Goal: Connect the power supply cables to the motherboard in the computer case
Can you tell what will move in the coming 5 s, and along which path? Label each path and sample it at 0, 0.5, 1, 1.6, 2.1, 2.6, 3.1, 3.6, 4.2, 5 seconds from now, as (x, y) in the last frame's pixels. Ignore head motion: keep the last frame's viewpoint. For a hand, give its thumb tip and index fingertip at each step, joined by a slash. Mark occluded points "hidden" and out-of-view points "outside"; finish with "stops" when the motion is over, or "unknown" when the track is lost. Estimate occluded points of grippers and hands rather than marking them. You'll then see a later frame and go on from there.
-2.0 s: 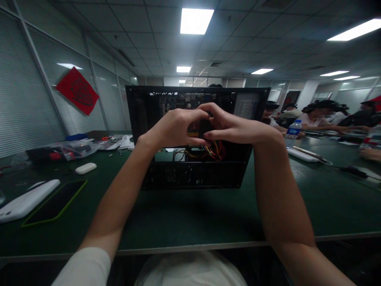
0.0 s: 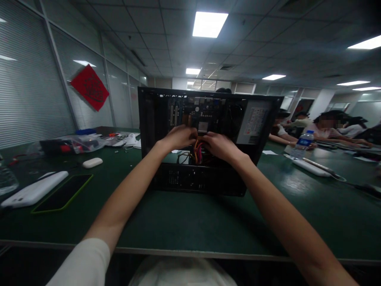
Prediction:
right hand: (204, 144)/(201, 142) (206, 155)/(204, 154) (206, 156)/(205, 155) (206, 156)/(204, 154) (201, 151)/(197, 147) (201, 151)/(197, 148) (201, 149)/(197, 146) (207, 151)/(203, 151) (207, 150)/(204, 150) (207, 152)/(204, 153)

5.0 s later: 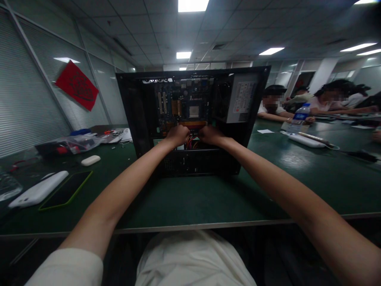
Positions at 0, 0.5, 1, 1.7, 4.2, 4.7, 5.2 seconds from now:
black open computer case: (192, 123) (192, 123) (187, 122) (189, 124) (243, 120) (246, 118) (240, 120)
left hand: (188, 136)/(189, 137) (188, 136)/(189, 136) (178, 146)/(173, 150) (171, 154)/(163, 155) unknown
right hand: (201, 138)/(198, 139) (200, 138)/(200, 139) (204, 146)/(212, 149) (209, 150)/(219, 151) (250, 129)/(250, 134) (253, 130)/(251, 132) (251, 127)/(248, 137)

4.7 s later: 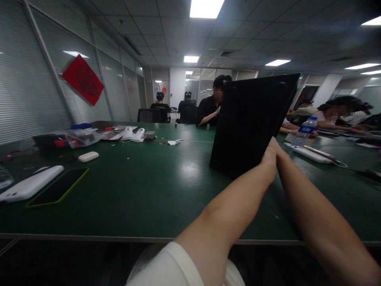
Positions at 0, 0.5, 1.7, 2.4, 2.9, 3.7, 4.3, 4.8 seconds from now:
black open computer case: (253, 127) (246, 128) (196, 127) (195, 127) (198, 130) (196, 127) stops
multicolored power cable bundle with black connector: (207, 147) (207, 147) (207, 147) (199, 150) (203, 145) (208, 147) (205, 131) (202, 129)
right hand: (259, 140)/(257, 142) (257, 137)/(254, 147) (171, 161)/(171, 152) (205, 147)/(203, 145) (211, 137)/(207, 132) (208, 138)/(204, 137) (207, 121)/(206, 115) (209, 110)/(211, 104)

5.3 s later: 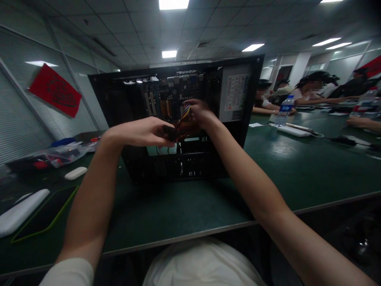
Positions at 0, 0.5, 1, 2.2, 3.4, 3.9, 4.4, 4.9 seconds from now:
multicolored power cable bundle with black connector: (181, 127) (178, 140) (185, 147) (192, 149) (197, 148) (199, 148) (196, 148) (194, 145)
left hand: (174, 148)/(176, 144) (177, 152)/(175, 151) (178, 152)/(175, 153) (180, 153)/(183, 147) (187, 147)/(187, 133) (186, 146)/(194, 128) (182, 144)/(186, 124) (178, 140)/(183, 120)
right hand: (186, 109)/(183, 103) (184, 124)/(184, 122) (193, 113)/(193, 111) (196, 118)/(195, 118) (196, 136)/(185, 130) (191, 133)/(174, 125) (185, 142)/(168, 128) (180, 139)/(164, 121)

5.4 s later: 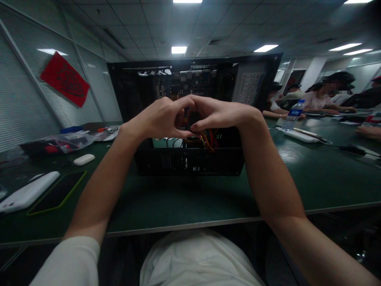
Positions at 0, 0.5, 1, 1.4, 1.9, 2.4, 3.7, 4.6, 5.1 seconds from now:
multicolored power cable bundle with black connector: (205, 138) (205, 139) (206, 138) (207, 126) (200, 118) (189, 114) (186, 137) stops
left hand: (189, 136)/(194, 115) (190, 137)/(193, 116) (190, 134)/(196, 112) (196, 118)/(199, 104) (183, 107)/(190, 98) (177, 100)/(180, 91) unknown
right hand: (192, 132)/(179, 116) (192, 133)/(180, 119) (194, 129)/(180, 112) (198, 109)/(184, 71) (182, 92)/(179, 85) (184, 92)/(174, 87) (192, 135)/(189, 137) (194, 136)/(193, 136) (194, 137)/(193, 136)

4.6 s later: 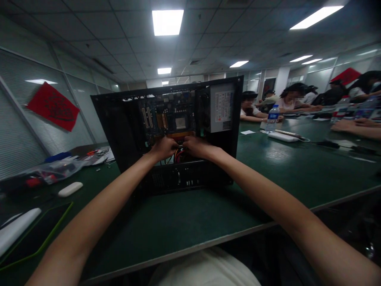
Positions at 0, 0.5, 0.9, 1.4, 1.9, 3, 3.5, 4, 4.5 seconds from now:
right hand: (185, 150)/(184, 150) (185, 151)/(184, 150) (185, 151)/(184, 151) (183, 147)/(179, 146) (184, 148)/(180, 146) (183, 148)/(181, 147) (184, 147)/(180, 145) (189, 147)/(187, 148) (191, 145)/(190, 148)

